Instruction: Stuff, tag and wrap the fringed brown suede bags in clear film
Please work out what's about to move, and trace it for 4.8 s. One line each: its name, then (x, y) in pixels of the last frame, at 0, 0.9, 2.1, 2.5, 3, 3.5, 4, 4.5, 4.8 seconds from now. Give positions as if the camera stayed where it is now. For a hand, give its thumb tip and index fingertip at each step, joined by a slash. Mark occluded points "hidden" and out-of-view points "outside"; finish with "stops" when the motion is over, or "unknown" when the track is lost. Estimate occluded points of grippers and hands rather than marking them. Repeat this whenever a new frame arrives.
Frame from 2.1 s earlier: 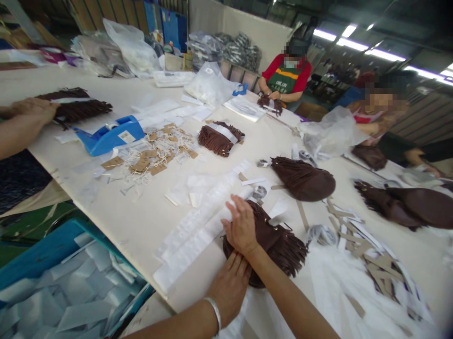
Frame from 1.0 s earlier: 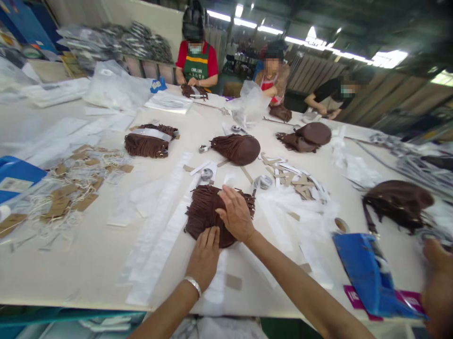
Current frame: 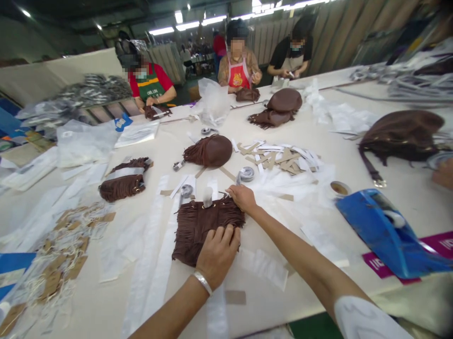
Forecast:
fringed brown suede bag: (207, 230) (217, 226) (207, 240) (205, 239) (206, 239) (207, 241) (206, 236) (203, 242) (209, 241)
left hand: (232, 243)/(239, 230) (235, 248)/(242, 248) (201, 263)/(202, 243) (208, 265)/(208, 251) (213, 261)/(212, 263) (211, 273)/(217, 257) (211, 275)/(217, 258) (206, 257)/(208, 245) (209, 257)/(203, 240)
right hand: (227, 191)/(231, 193) (226, 190)/(230, 189) (246, 257)/(235, 239) (246, 254)/(238, 240) (248, 253)/(235, 238) (259, 257)/(241, 237) (232, 242)/(222, 232) (230, 248)/(226, 235) (249, 234)/(252, 231)

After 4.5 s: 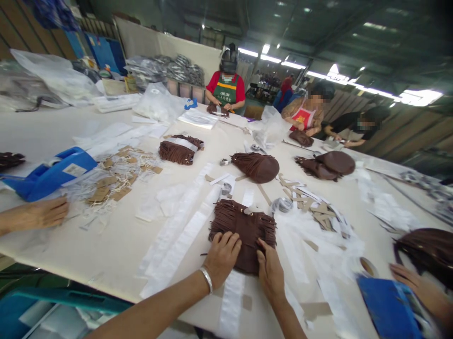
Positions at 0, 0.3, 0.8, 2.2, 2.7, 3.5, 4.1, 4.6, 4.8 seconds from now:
fringed brown suede bag: (243, 235) (246, 238) (247, 235) (249, 246) (232, 217) stops
left hand: (239, 249)/(244, 240) (239, 251)/(240, 234) (238, 251)/(243, 235) (234, 261)/(231, 238) unknown
right hand: (260, 254)/(259, 242) (280, 254)/(280, 253) (248, 229)/(241, 219) (224, 202)/(224, 197) (206, 197)/(203, 194) (206, 198)/(203, 192) (207, 196)/(204, 192) stops

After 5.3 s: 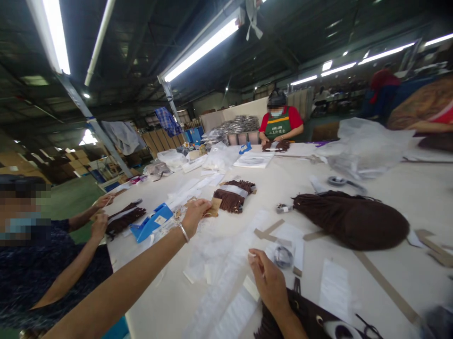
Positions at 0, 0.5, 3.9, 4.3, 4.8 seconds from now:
brown hang tag with string: (213, 207) (254, 263) hidden outside outside
left hand: (213, 204)/(212, 208) (254, 253)/(253, 263) (254, 278)/(254, 285) (262, 338)/outside outside
right hand: (254, 260)/(250, 254) (261, 252)/(259, 256) (253, 268)/(252, 269) (266, 285)/(263, 286) outside

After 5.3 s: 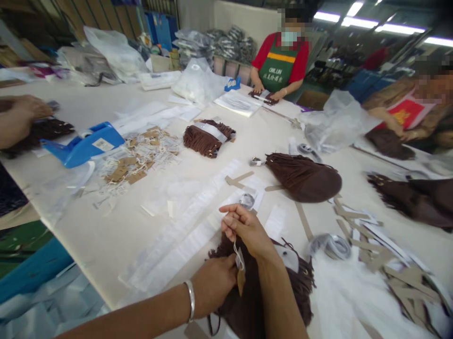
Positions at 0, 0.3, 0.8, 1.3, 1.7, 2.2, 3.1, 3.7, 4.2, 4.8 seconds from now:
brown hang tag with string: (241, 275) (236, 264) (240, 262) (242, 263) (242, 263) (240, 261) (239, 259) (238, 257) hidden hidden
coiled bag strap wrapped in white film: (246, 201) (246, 201) (246, 202) (225, 194) (228, 196) (222, 195) (220, 193) (224, 191) (212, 193) (217, 195)
left hand: (234, 284)/(243, 281) (214, 214)/(222, 216) (238, 215)/(234, 215) (229, 204)/(228, 203) (234, 212)/(230, 211) (233, 204)/(225, 205) (231, 199)/(225, 203) (233, 197)/(227, 203) (227, 200)/(220, 210) (240, 225)/(226, 230)
right hand: (228, 220)/(223, 218) (229, 213)/(226, 218) (242, 208)/(241, 208) (241, 213)/(236, 213) (241, 215)/(235, 215) (240, 220)/(231, 217) (237, 217)/(234, 215) (240, 215)/(236, 210) (241, 213)/(237, 214) (237, 221)/(231, 223)

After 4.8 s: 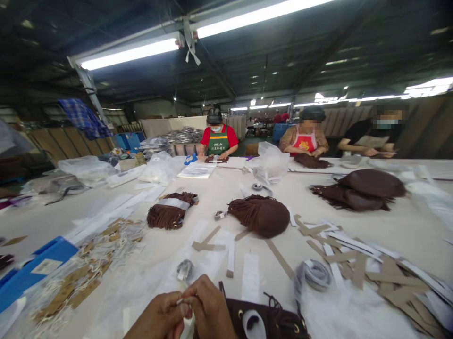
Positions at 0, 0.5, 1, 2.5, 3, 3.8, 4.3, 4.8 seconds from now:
brown hang tag with string: hidden outside outside outside outside outside outside (197, 336)
left hand: (194, 301)/(190, 317) (173, 290)/(182, 297) (181, 310)/(179, 317) (188, 302)/(190, 292) (189, 296)/(192, 293) (185, 293)/(192, 288) stops
right hand: (193, 297)/(185, 304) (189, 296)/(183, 301) (187, 300)/(182, 304) (202, 287)/(199, 291) (208, 288)/(204, 292) (205, 289)/(203, 292) (203, 290)/(202, 296) (200, 291)/(197, 296)

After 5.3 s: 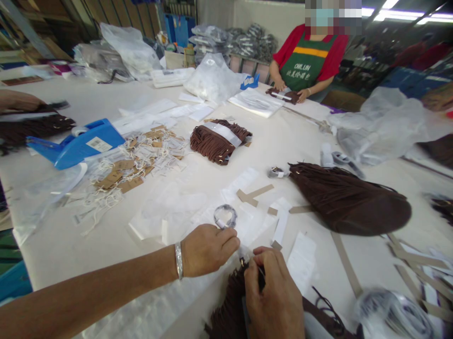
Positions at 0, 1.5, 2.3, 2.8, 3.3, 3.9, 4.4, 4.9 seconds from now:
brown hang tag with string: (246, 318) outside outside outside (266, 338) (263, 329) hidden hidden
left hand: (231, 246)/(234, 244) (244, 273)/(235, 267) (245, 269)/(239, 267) (245, 268)/(237, 262) (239, 253)/(233, 259) (228, 247)/(234, 245) (234, 248)/(240, 244) (237, 250)/(240, 246)
right hand: (254, 262)/(252, 267) (250, 270)/(239, 268) (251, 267)/(245, 266) (251, 263)/(244, 261) (254, 260)/(250, 261) stops

